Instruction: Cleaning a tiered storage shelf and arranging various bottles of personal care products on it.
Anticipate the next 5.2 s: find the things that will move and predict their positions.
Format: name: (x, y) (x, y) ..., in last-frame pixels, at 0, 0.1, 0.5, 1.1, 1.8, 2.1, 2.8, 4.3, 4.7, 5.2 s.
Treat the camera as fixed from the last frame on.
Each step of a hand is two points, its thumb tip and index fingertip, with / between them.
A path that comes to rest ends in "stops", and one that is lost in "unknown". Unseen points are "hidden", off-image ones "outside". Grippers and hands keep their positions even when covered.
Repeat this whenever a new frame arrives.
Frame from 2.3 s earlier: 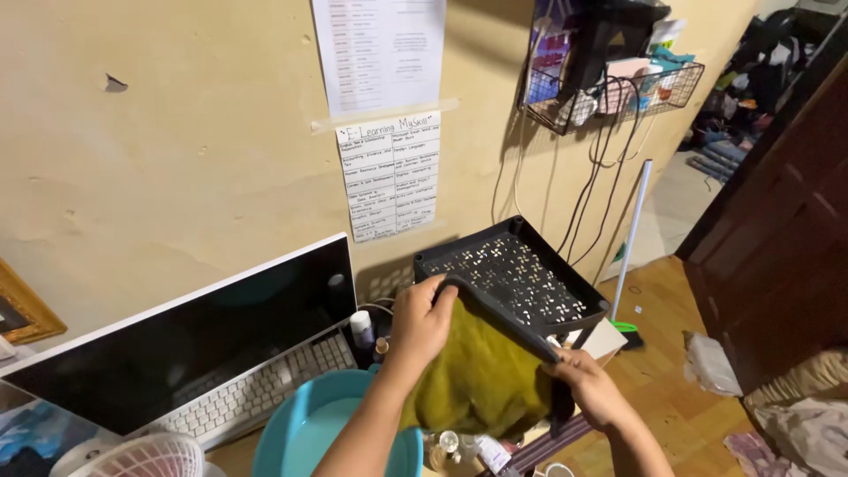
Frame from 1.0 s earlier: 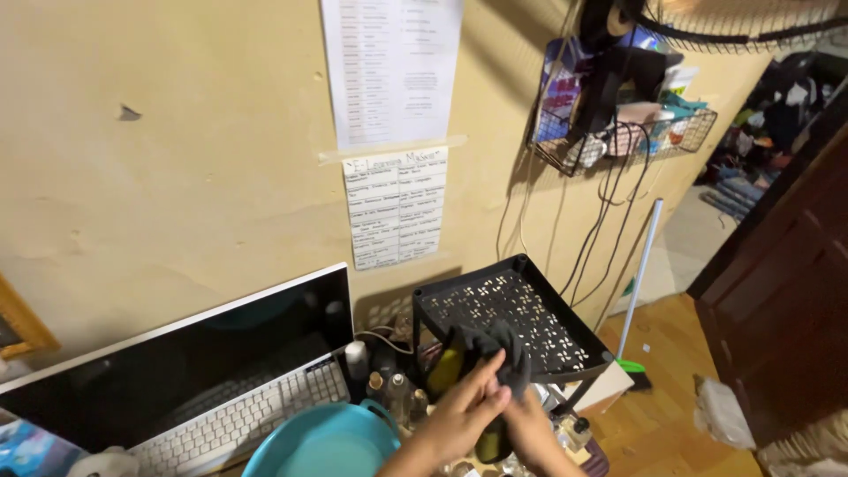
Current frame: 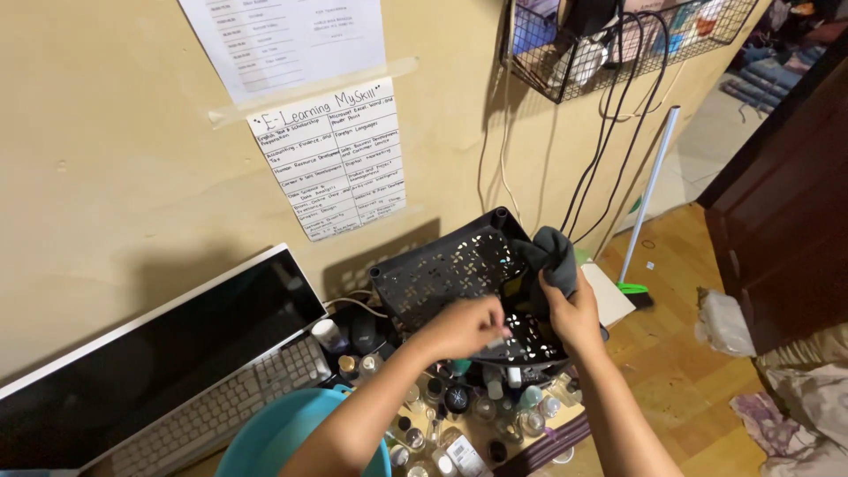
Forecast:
dark gray and yellow cleaning cloth: (546, 265) (546, 268) (544, 266) (521, 263) (411, 296) (408, 296) (462, 260) (412, 305) (499, 343) (472, 297)
left hand: (510, 344)/(497, 337) (482, 307)/(480, 298) (390, 380)/(382, 373) (367, 307)/(360, 305) (383, 267)/(390, 268) (380, 272)/(387, 268) (377, 276)/(388, 275) (377, 276)/(386, 273) (376, 278)/(386, 275) (419, 267)/(409, 251)
right hand: (543, 276)/(548, 267) (543, 278)/(548, 268) (542, 276)/(552, 268) (515, 277)/(525, 259) (421, 318)/(400, 296) (424, 307)/(396, 280) (457, 286)/(469, 269) (420, 319)/(404, 305) (515, 343)/(502, 339) (474, 336)/(444, 303)

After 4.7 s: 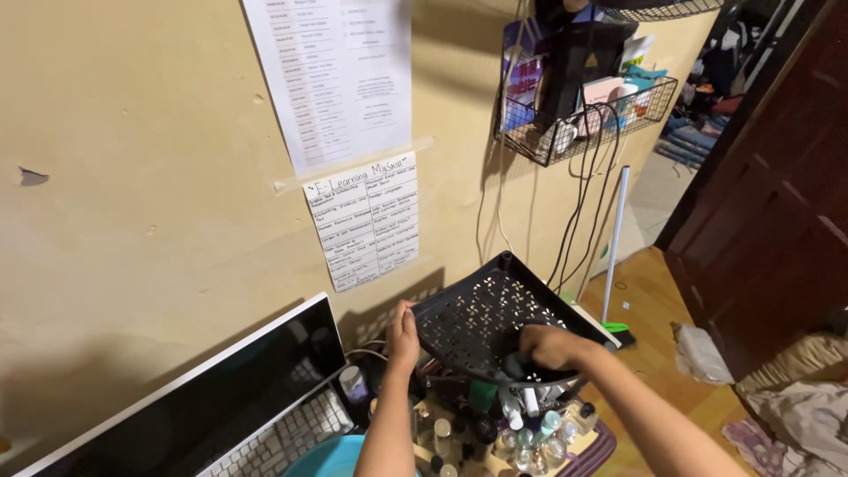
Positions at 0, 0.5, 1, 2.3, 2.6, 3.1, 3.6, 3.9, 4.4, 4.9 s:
dark gray and yellow cleaning cloth: (523, 360) (497, 316) (490, 286) (516, 291) (546, 315) (553, 340) (554, 313) (533, 247) (512, 248) (536, 274)
left hand: (408, 308)/(415, 306) (448, 293)/(437, 280) (446, 288)/(445, 287) (437, 293)/(443, 291) (438, 292)/(442, 289) (437, 289)/(439, 286) (437, 292)/(439, 289) (440, 291)/(442, 288) (433, 287)/(437, 284) (432, 289)/(435, 288)
right hand: (538, 358)/(525, 357) (503, 352)/(472, 325) (480, 304)/(478, 272) (507, 311)/(520, 281) (538, 338)/(554, 307) (537, 335)/(544, 333) (576, 280)/(558, 294) (518, 254)/(545, 241) (517, 253)/(520, 251) (547, 280)/(548, 281)

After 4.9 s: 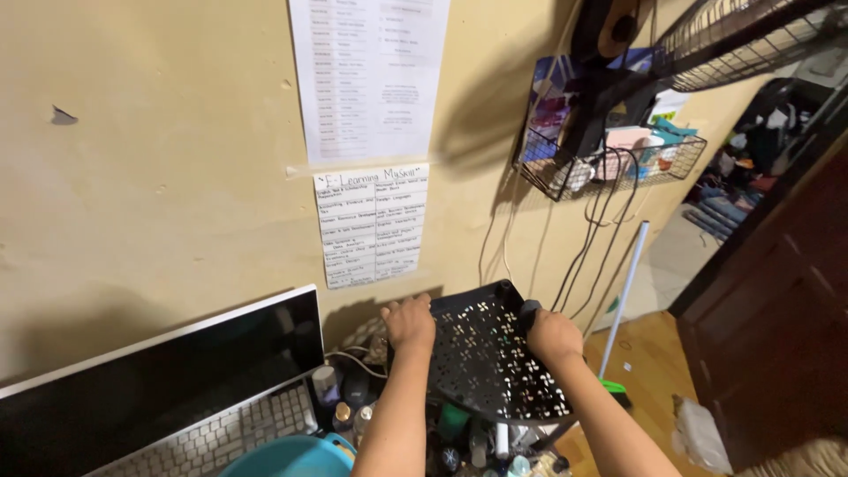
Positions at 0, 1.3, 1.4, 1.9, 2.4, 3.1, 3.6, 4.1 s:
dark gray and yellow cleaning cloth: (530, 315) (452, 307) (453, 309) (432, 302) (483, 286) (402, 336) (400, 364) (441, 418)
left hand: (421, 308)/(424, 307) (389, 304)/(377, 298) (392, 304)/(379, 299) (390, 300)/(387, 299) (390, 304)/(390, 304) (403, 305)/(415, 310) (399, 309)/(399, 313) (397, 309)/(396, 313)
right hand: (539, 324)/(541, 326) (408, 319)/(393, 301) (400, 316)/(397, 309) (442, 307)/(431, 294) (500, 293)/(487, 281) (398, 360)/(407, 346) (410, 379)/(413, 374) (462, 436)/(453, 408)

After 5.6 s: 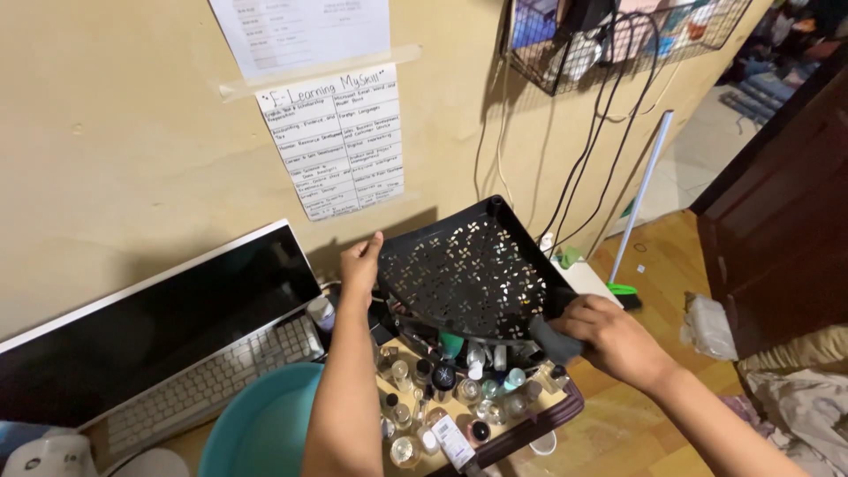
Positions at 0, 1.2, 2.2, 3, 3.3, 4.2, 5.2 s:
dark gray and yellow cleaning cloth: (556, 341) (503, 228) (479, 290) (499, 258) (496, 260) (479, 276) (501, 314)
left hand: (379, 235)/(384, 247) (455, 216)/(448, 222) (456, 215)/(450, 226) (454, 214)/(451, 226) (455, 216)/(450, 227) (458, 217)/(450, 228) (448, 223)/(436, 212)
right hand: (582, 349)/(556, 327) (510, 245)/(519, 239) (507, 276)/(505, 257) (471, 264)/(465, 240) (479, 241)/(486, 219) (485, 249)/(504, 219) (507, 304)/(523, 306)

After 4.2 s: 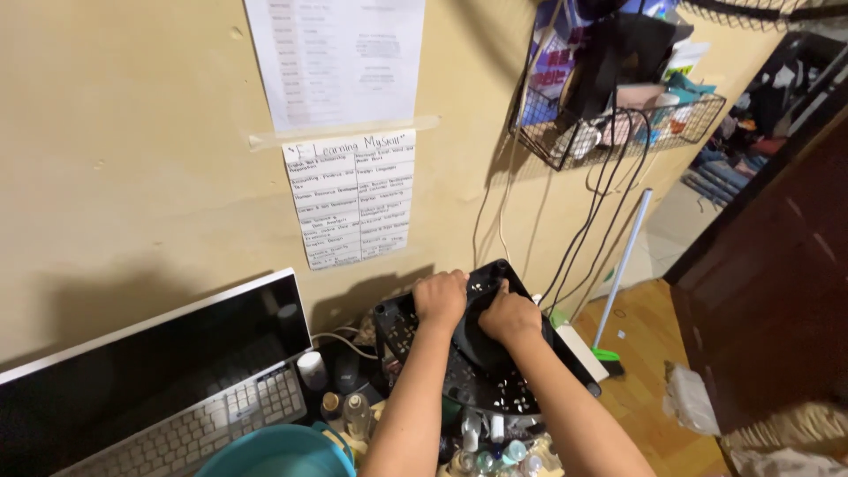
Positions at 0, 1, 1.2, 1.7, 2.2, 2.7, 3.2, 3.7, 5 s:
dark gray and yellow cleaning cloth: (485, 334) (510, 377) (511, 373) (462, 314) (456, 314) (462, 325) (475, 328) (451, 322) (442, 322)
left hand: (466, 274)/(457, 284) (457, 280)/(443, 268) (394, 282)/(390, 284) (373, 282)/(392, 284) (375, 283)/(393, 286) (375, 287)/(392, 291) (373, 289)/(390, 291) (372, 289)/(392, 289) (363, 298)/(381, 298)
right hand: (493, 307)/(510, 277) (516, 366)/(533, 368) (489, 352)/(517, 343) (418, 313)/(404, 295) (419, 332)/(395, 317) (434, 344)/(411, 346) (415, 336)/(406, 336) (393, 313)/(399, 311) (405, 338)/(401, 331)

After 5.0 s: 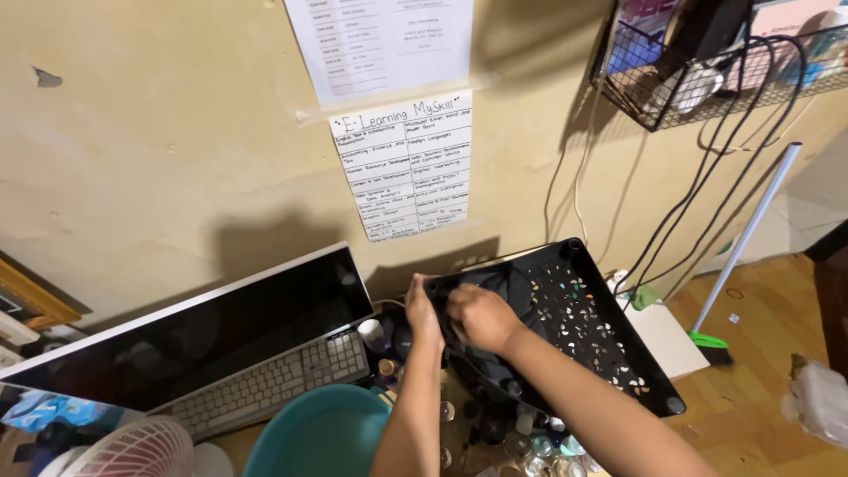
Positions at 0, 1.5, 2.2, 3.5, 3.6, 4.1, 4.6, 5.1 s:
dark gray and yellow cleaning cloth: (497, 311) (591, 338) (596, 354) (567, 314) (571, 317) (580, 323) stops
right hand: (455, 324)/(452, 315) (579, 430)/(553, 387) (659, 443)/(630, 399) (536, 391)/(513, 361) (539, 387)/(523, 360) (589, 371)/(575, 359) (533, 389)/(508, 377) (552, 332)/(542, 328)

